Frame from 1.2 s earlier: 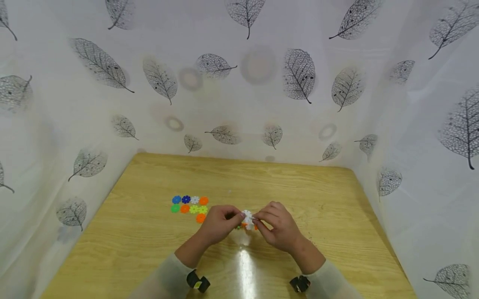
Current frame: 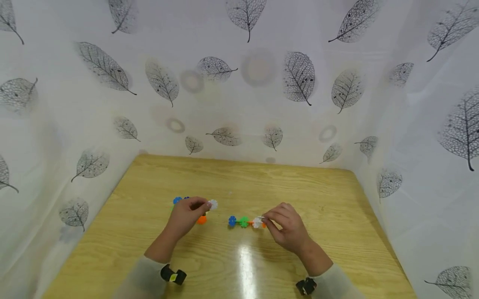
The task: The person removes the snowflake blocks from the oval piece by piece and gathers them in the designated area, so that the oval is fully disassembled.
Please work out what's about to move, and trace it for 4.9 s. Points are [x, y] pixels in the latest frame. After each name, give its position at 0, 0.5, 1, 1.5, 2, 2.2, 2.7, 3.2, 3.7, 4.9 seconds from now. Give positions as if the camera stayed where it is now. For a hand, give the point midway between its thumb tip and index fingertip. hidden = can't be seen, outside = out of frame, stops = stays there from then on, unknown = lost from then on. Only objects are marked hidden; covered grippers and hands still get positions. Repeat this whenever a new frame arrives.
white snowflake block: [213, 204] [190, 213] [192, 217] stops
left hand: [210, 205] [187, 211] [189, 216] [189, 219] [189, 219] [189, 219] [192, 215] [209, 210] [231, 212] [250, 220]
right hand: [262, 219] [262, 219] [263, 219] [262, 219] [262, 220] [262, 220] [262, 219] [261, 219] [259, 219] [252, 222]

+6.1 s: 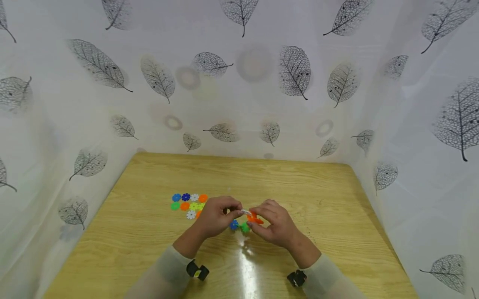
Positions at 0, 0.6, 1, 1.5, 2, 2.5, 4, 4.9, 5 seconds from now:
chain of interlocked snowflake blocks: [246, 224] [254, 221] [255, 221] [256, 222] [255, 222] [255, 222] [253, 221] stops
white snowflake block: [245, 212] [221, 194] [209, 197] [195, 201] [183, 209] [183, 214] hidden [184, 215] [184, 215]
orange snowflake block: [252, 217] [262, 213] [262, 214] [263, 215] [263, 215] [263, 215] [260, 214] [253, 219] [252, 220]
orange snowflake block: hidden [269, 219] [270, 220] [271, 220] [270, 220] [270, 220] [266, 220] [259, 223] [259, 224]
left hand: [243, 213] [217, 196] [206, 200] [192, 202] [178, 209] [178, 215] [217, 211] [249, 221] [249, 221]
right hand: [248, 218] [259, 215] stops

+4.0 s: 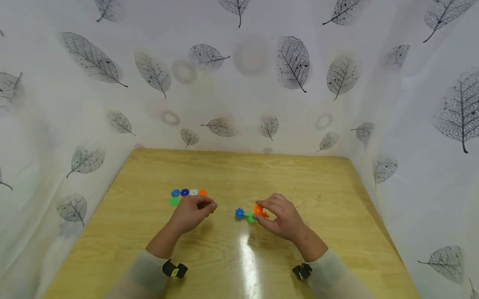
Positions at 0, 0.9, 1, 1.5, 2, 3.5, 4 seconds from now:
orange snowflake block: [258, 209] [252, 215] [251, 215] [249, 215] [247, 213] hidden [211, 196]
orange snowflake block: [265, 215] [258, 219] [258, 219] [256, 217] [255, 214] [259, 210] [267, 206]
left hand: [216, 207] [248, 216] [248, 217] [246, 215] [244, 214] unknown
right hand: [254, 212] [248, 217] [247, 218] [248, 218] [251, 218] [258, 213] [267, 210]

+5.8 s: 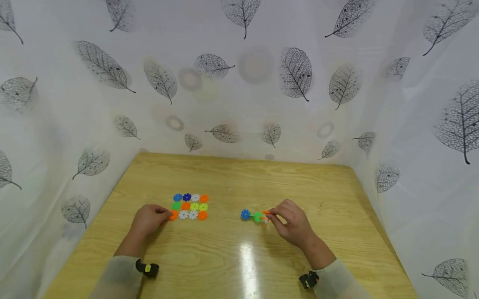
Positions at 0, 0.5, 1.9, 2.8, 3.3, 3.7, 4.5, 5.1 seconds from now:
chain of interlocked snowflake blocks: [257, 217] [256, 218] [256, 220] [253, 223] [250, 226] [251, 227] [251, 223] [251, 222]
orange snowflake block: [267, 213] [266, 213] [264, 214] [254, 216] [251, 215] [249, 214] [246, 212] [245, 212]
left hand: [169, 215] [169, 215] [223, 210] [252, 219] [251, 218] [248, 216] stops
right hand: [267, 217] [266, 217] [264, 216] [257, 219] [255, 217] [252, 219] stops

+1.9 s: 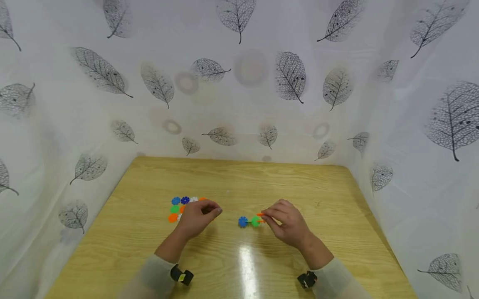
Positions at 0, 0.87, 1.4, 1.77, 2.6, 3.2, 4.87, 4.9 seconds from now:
chain of interlocked snowflake blocks: [254, 221] [251, 224] [248, 226] [249, 227] [249, 223] [249, 222] [247, 230] [247, 229]
orange snowflake block: [261, 214] [251, 216] [249, 216] [247, 215] [244, 213] [243, 213] stops
orange snowflake block: hidden [254, 222] [253, 222] [253, 220] [252, 217] [250, 217] [247, 215] [247, 215]
left hand: [221, 212] [250, 219] [248, 218] [245, 216] [244, 217] [242, 216] [239, 214] [238, 214]
right hand: [261, 216] [255, 220] [253, 218] [250, 220] [248, 219] [247, 218] [242, 218] [242, 218]

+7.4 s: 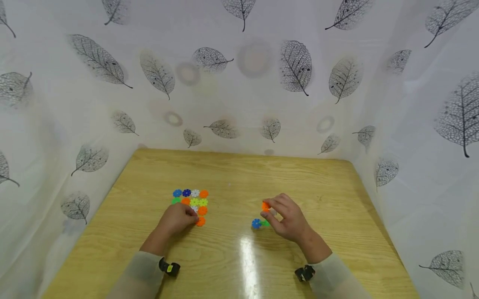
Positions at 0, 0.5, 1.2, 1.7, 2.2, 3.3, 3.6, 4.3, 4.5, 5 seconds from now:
chain of interlocked snowflake blocks: [262, 222] [259, 222] [252, 222] [252, 218] [252, 217] [248, 219] [246, 219] [253, 217] [261, 215] [262, 216]
orange snowflake block: [266, 207] [262, 208] [254, 212] [249, 215] [246, 214] [244, 211] [243, 211] [226, 203] [214, 199] [200, 204]
left hand: [196, 221] [208, 213] [238, 212] [245, 216] [244, 218] [240, 214] [239, 214] [225, 207] [211, 203] [197, 205]
right hand: [262, 209] [258, 210] [250, 214] [244, 216] [245, 216] [249, 214] [249, 215] [255, 213] [264, 209] [267, 209]

